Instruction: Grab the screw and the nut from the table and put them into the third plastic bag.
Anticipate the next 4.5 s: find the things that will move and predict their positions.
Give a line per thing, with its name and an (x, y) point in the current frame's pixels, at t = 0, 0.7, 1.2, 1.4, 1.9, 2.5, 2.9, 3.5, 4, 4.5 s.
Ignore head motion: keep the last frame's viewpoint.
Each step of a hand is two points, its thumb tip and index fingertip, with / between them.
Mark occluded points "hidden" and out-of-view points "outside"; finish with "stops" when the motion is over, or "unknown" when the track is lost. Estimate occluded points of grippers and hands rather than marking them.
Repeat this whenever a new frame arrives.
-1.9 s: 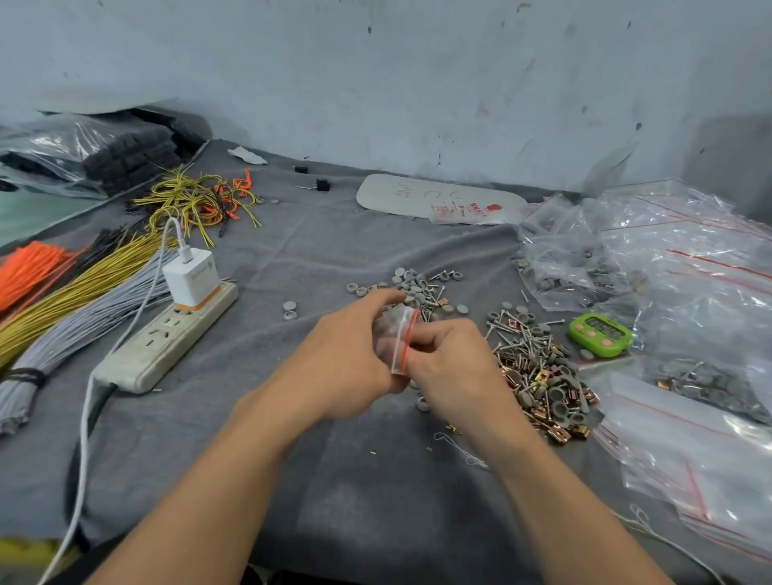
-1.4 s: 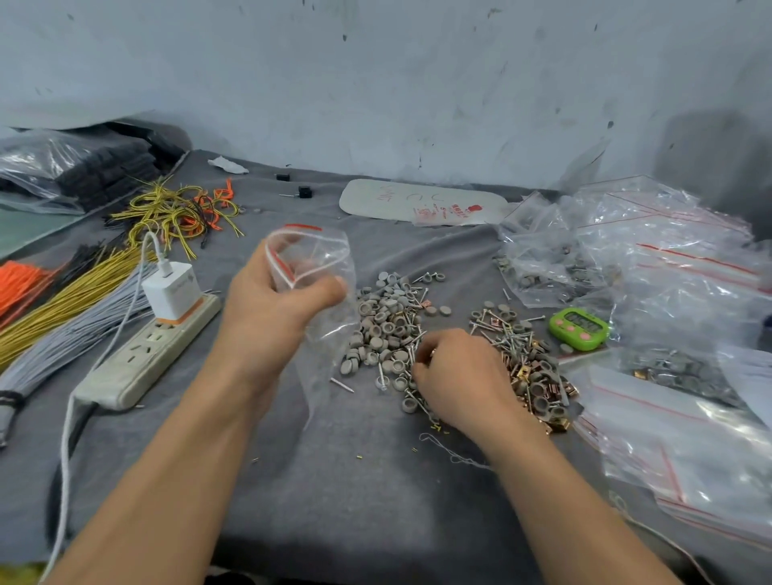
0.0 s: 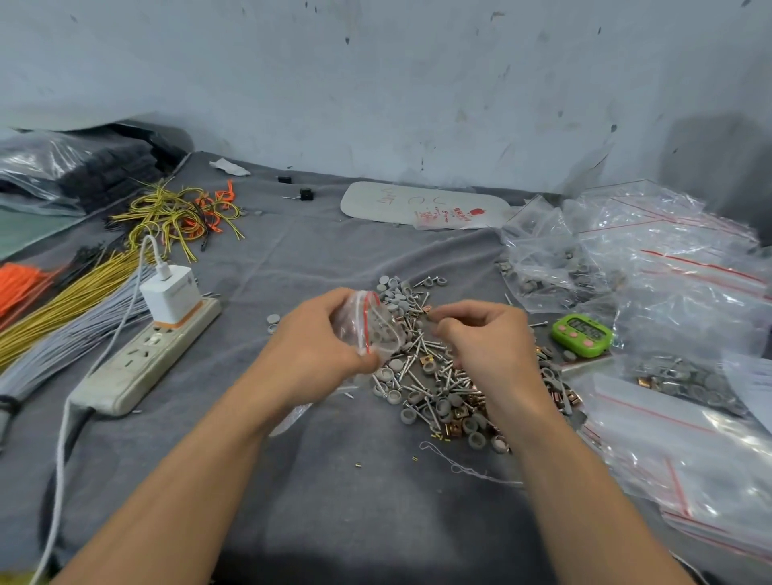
clear zip bag with red seal: (359, 332) (325, 315) (314, 312) (315, 314) (331, 288) (387, 339) (379, 331) (396, 348) (388, 338) (390, 333)
silver screw: hidden hidden hidden hidden hidden hidden hidden (451, 330) (427, 316) hidden
left hand: (385, 360)/(378, 313) (353, 312)/(348, 277) (284, 233)/(315, 239) (281, 235)/(330, 246) (357, 320)/(330, 248) (389, 367)/(400, 290) (373, 348)/(367, 282) (416, 393)/(397, 284) (405, 370)/(404, 308) (411, 357)/(402, 305)
right hand: (435, 326)/(422, 315) (427, 372)/(427, 378) (431, 348)/(426, 364) (415, 341)/(416, 355) (406, 322)/(407, 309) (383, 345)/(363, 334) (438, 369)/(421, 372) (469, 327)/(462, 328) (468, 332)/(436, 325) (427, 411)/(442, 411)

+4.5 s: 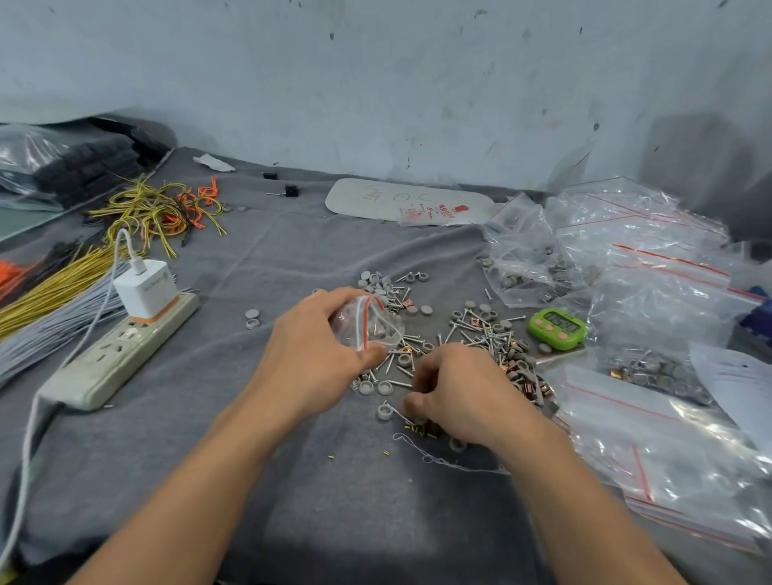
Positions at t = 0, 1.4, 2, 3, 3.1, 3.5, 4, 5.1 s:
clear zip bag with red seal: (364, 326) (370, 343) (387, 371) (392, 374) (390, 374) (395, 380) (297, 410) (417, 405)
left hand: (386, 350)/(377, 298) (389, 371)/(382, 311) (388, 414)/(420, 326) (399, 409)/(393, 310) (398, 408)/(393, 308) (405, 427)/(406, 316) (458, 365)/(466, 342) (442, 364)/(468, 346)
right hand: (403, 403)/(417, 403) (423, 366)/(391, 345) (371, 376)/(375, 362) (432, 417)/(435, 419) (435, 402)/(436, 411) (454, 363)/(461, 395) (448, 352)/(437, 387) (449, 371)/(457, 392)

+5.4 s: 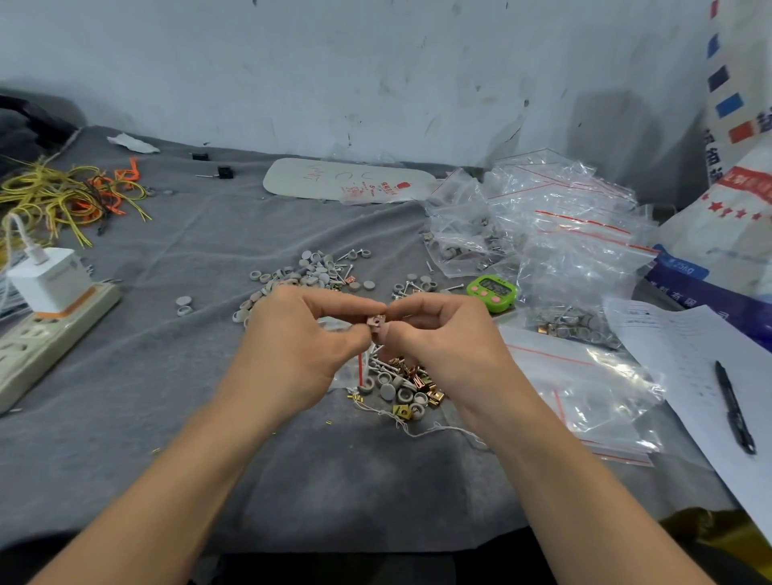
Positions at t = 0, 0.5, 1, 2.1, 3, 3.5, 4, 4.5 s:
clear zip bag with red seal: (347, 369) (228, 384) (233, 381) (353, 372) (238, 382) (347, 386) (341, 388) (339, 391)
square brass clip nut: (376, 323) (380, 309) (384, 312) (391, 331) (392, 329) (395, 358) (394, 367) (397, 369)
left hand: (370, 328)/(387, 308) (382, 321)/(389, 306) (379, 317)/(390, 296) (391, 341)/(395, 321) (394, 336)/(388, 326) (388, 372)/(393, 363) (390, 375)/(399, 378) (389, 378)/(401, 378)
right hand: (375, 332)/(372, 326) (378, 321)/(377, 305) (380, 322)/(380, 300) (388, 343)/(396, 335) (393, 334)/(398, 338) (393, 369)/(400, 367) (395, 378)/(399, 365) (405, 378)/(397, 368)

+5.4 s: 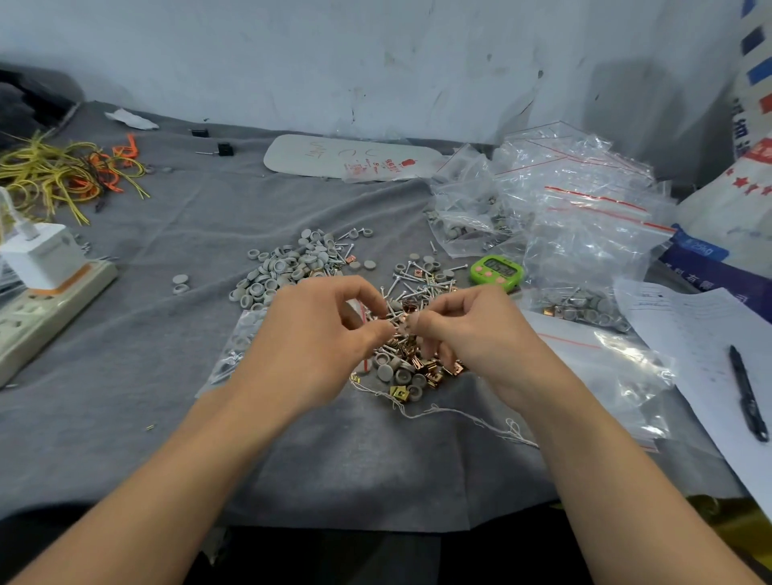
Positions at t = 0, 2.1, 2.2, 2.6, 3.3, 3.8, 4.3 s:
clear zip bag with red seal: (236, 350) hidden (251, 281) (274, 276) (287, 268) (279, 262) (282, 262)
right hand: (405, 323)/(410, 339) (442, 338)/(438, 341) (414, 353)/(419, 340) (419, 306)/(410, 308) (445, 287)/(422, 270) (437, 287)/(424, 280) (417, 292)/(414, 293)

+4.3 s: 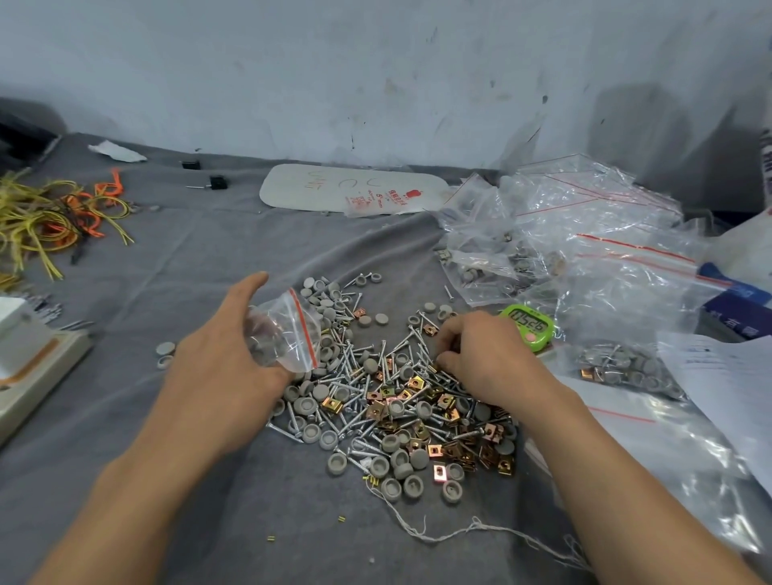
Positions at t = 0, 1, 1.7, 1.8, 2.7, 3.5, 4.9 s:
clear zip bag with red seal: (285, 333) (317, 375) (232, 322) (229, 322) (307, 345) (255, 329) (266, 336)
left hand: (290, 364)/(265, 269) (349, 406)/(354, 332) (276, 337)/(250, 270) (274, 339)/(246, 271) (334, 385)/(312, 289) (294, 357)/(281, 276) (306, 360)/(288, 271)
right hand: (438, 354)/(435, 356) (314, 370)/(289, 357) (360, 336)/(352, 332) (377, 351)/(358, 340) (346, 330)/(336, 270) (426, 315)/(416, 305) (395, 340)/(388, 343)

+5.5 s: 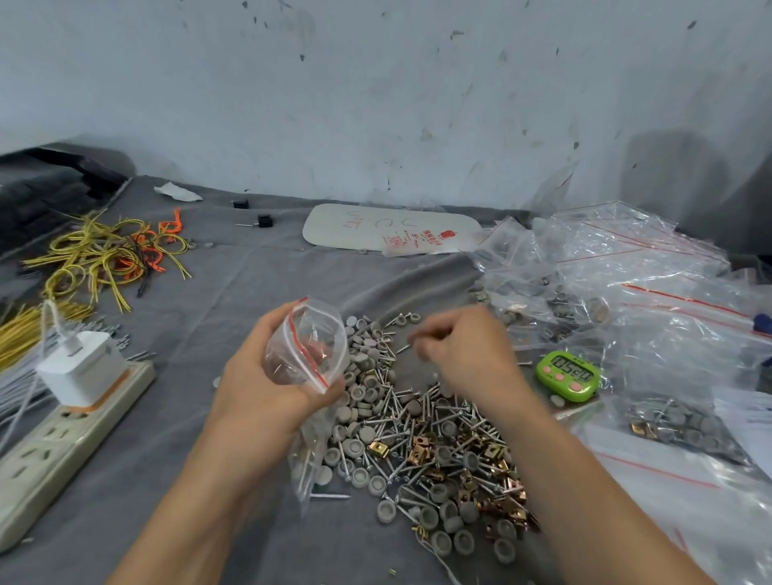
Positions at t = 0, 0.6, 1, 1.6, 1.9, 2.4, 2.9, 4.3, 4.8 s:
clear zip bag with red seal: (308, 368) (264, 359) (289, 361) (295, 362) (316, 363) (374, 383) (300, 366) (284, 362) (287, 354)
left hand: (349, 394)/(320, 310) (307, 389)/(276, 307) (324, 391)/(298, 307) (338, 393)/(306, 308) (357, 393)/(317, 301) (393, 423)/(378, 305) (346, 415)/(307, 298) (309, 385)/(288, 290) (308, 386)/(292, 290)
right hand: (412, 334)/(399, 337) (385, 362)/(376, 343) (392, 360)/(381, 361) (385, 371)/(385, 373) (402, 353)/(403, 357) (394, 379)/(381, 352) (405, 367)/(384, 356) (401, 395)/(394, 403) (392, 392)/(378, 397)

